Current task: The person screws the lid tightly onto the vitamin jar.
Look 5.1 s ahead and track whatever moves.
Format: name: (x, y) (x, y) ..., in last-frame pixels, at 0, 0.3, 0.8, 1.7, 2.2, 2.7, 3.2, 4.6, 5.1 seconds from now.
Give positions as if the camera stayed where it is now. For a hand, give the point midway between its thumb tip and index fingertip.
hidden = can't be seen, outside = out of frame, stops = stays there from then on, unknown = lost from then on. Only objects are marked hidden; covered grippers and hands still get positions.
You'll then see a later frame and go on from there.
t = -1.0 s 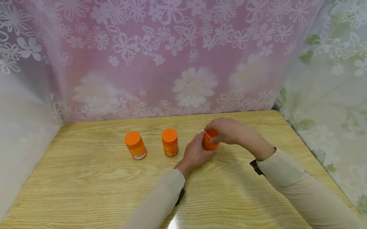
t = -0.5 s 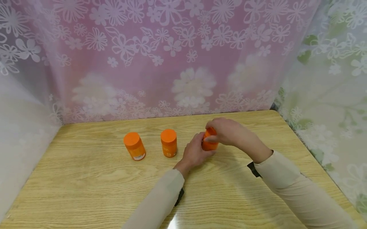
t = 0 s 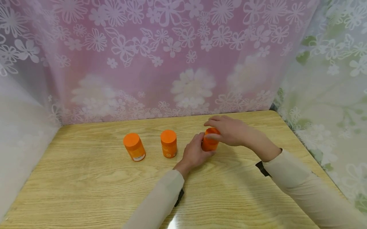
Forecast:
right hand: (210, 132) (213, 139) (212, 137) (210, 135) (211, 137) (213, 137) (210, 134) (210, 132) (212, 141)

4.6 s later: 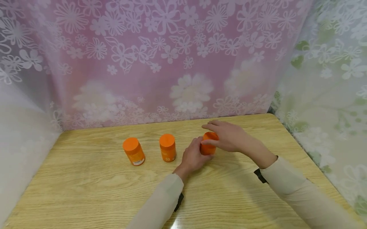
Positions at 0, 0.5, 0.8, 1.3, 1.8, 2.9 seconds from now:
right hand: (207, 135) (210, 144) (208, 142) (208, 140) stops

